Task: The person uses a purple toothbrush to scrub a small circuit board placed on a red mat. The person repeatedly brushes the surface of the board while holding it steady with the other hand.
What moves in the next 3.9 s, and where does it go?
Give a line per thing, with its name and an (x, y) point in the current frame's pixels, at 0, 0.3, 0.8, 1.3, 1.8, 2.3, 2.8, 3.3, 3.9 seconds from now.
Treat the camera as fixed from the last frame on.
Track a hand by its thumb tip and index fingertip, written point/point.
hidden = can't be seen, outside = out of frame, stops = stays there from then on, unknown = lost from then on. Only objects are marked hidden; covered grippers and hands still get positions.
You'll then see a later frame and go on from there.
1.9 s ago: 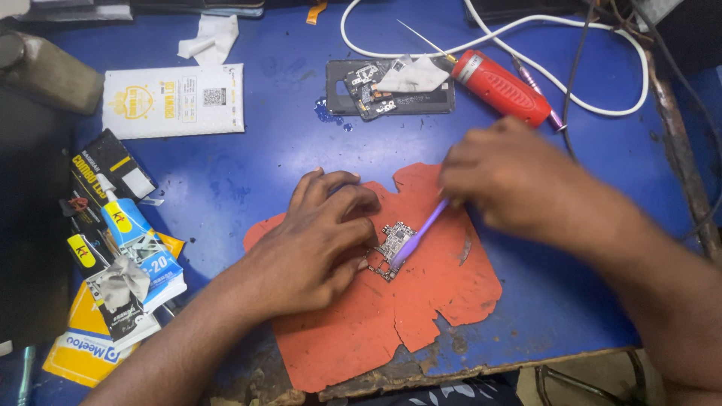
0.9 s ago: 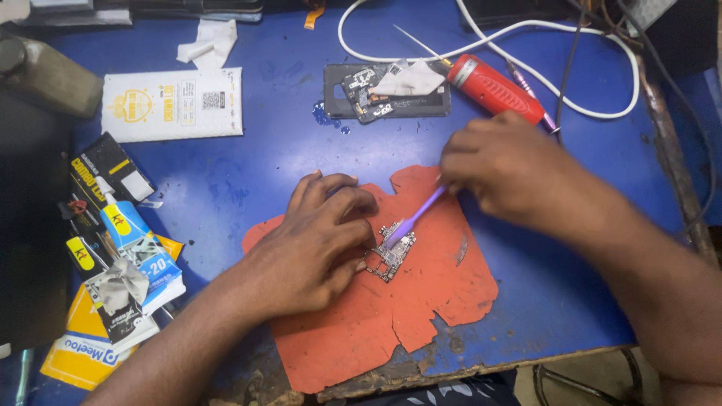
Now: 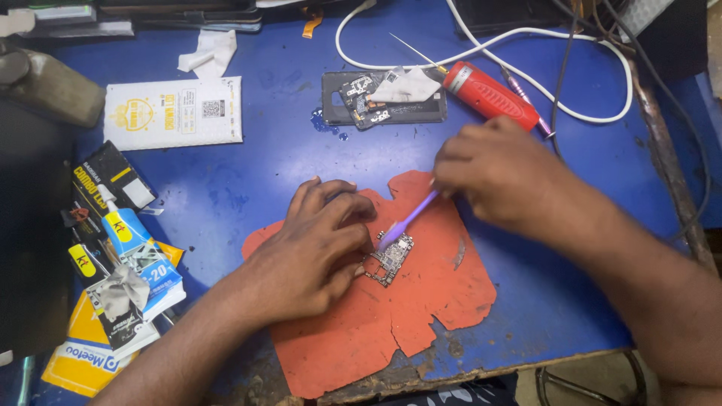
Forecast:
purple toothbrush: (419, 210) (418, 209) (420, 205) (410, 222) (414, 215) (420, 206) (409, 232) (408, 236) (419, 233)
right hand: (465, 191)/(445, 194) (465, 186)/(444, 190) (455, 186)/(443, 189) (459, 191)/(443, 196) (466, 185)/(446, 192) (466, 187)/(447, 190) (448, 205)/(438, 208) (461, 204)/(445, 209) (466, 206)/(445, 207)

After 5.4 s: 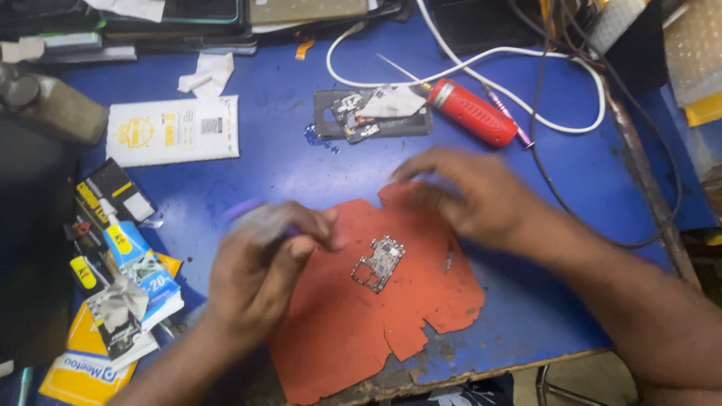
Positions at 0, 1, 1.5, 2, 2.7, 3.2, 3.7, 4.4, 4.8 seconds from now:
purple toothbrush: (262, 217) (325, 241) (318, 232) (316, 232) (324, 230) (323, 227) (315, 224) (326, 234) (336, 238)
small circuit board: (379, 264) (379, 264) (379, 264) (389, 270) (393, 251) (394, 252) (395, 261) stops
left hand: (316, 235)/(320, 223) (311, 244)/(321, 245) (309, 241)/(319, 240) (304, 241)/(317, 239) (304, 258)/(327, 239) (305, 246)/(337, 227) (307, 246)/(324, 233) (309, 253)/(338, 236) (317, 260)/(344, 237)
right hand: (415, 197)/(404, 178) (407, 203)/(392, 199) (413, 209)/(395, 204) (404, 287)/(377, 232) (406, 292)/(361, 210) (410, 287)/(368, 208) (418, 295)/(369, 213) stops

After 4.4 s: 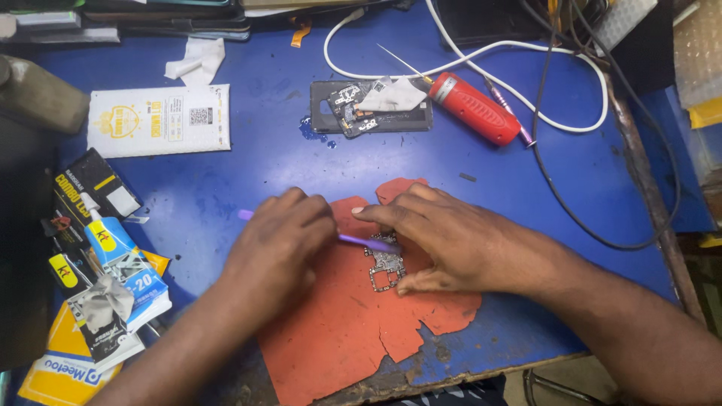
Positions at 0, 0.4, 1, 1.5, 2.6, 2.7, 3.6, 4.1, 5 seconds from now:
purple toothbrush: (318, 232) (328, 237) (328, 237) (314, 225) (320, 229) (328, 234) (314, 229) (330, 242) (330, 240)
left hand: (300, 252)/(330, 235) (308, 260)/(337, 237) (310, 248)/(333, 235) (299, 251)/(321, 236) (306, 248)/(330, 235) (310, 257)/(335, 236) (299, 259)/(325, 239) (312, 262)/(334, 244) (319, 263)/(333, 246)

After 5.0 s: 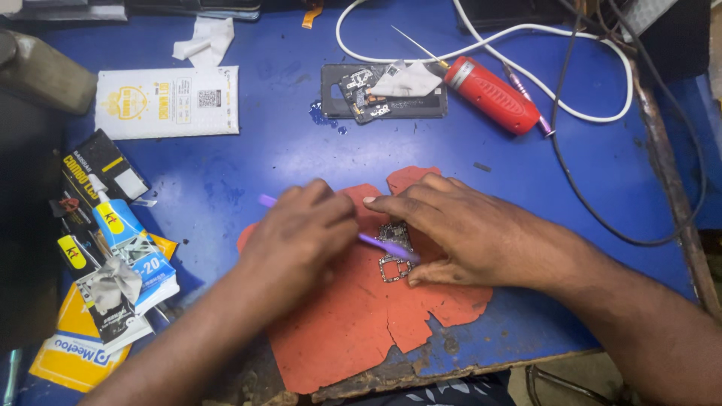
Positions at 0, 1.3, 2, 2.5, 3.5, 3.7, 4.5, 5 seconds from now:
purple toothbrush: (338, 229) (341, 228) (325, 215) (339, 226) (338, 222) (332, 220) (326, 219) (320, 215)
left hand: (328, 252)/(342, 235) (320, 246)/(344, 229) (312, 237)/(337, 222) (320, 245)/(340, 230) (322, 244)/(350, 221) (319, 240)/(347, 219) (324, 252)/(336, 233) (317, 250)/(333, 227)

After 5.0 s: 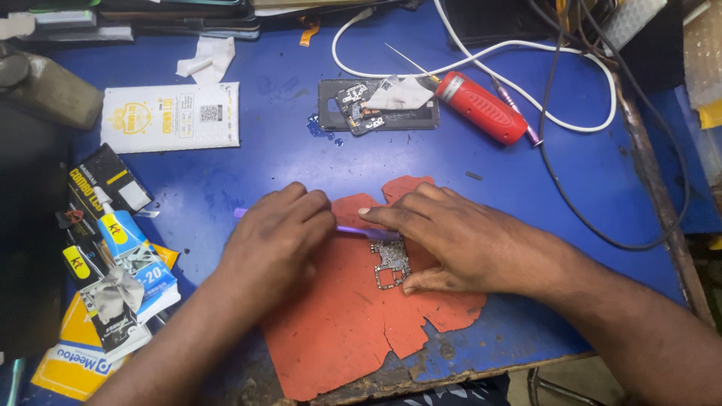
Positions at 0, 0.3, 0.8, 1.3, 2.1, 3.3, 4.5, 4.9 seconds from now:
purple toothbrush: (317, 224) (325, 230) (322, 229) (337, 240) (317, 228) (317, 229) (320, 231) (330, 239)
left hand: (315, 259)/(330, 236) (321, 259)/(335, 242) (320, 262)/(339, 242) (331, 257)/(344, 243) (308, 256)/(327, 238) (298, 246)/(326, 231) (306, 252)/(328, 237) (312, 257)/(333, 243)

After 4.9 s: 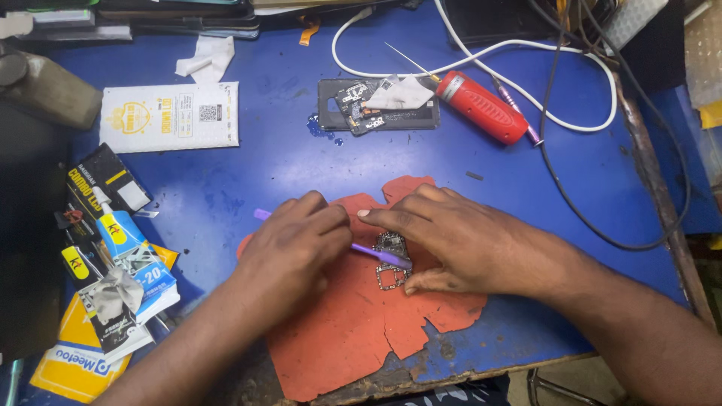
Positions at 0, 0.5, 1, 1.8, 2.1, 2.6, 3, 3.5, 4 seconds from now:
purple toothbrush: (333, 239) (319, 224) (328, 230) (330, 230) (333, 232) (320, 225) (333, 238) (317, 224) (328, 232)

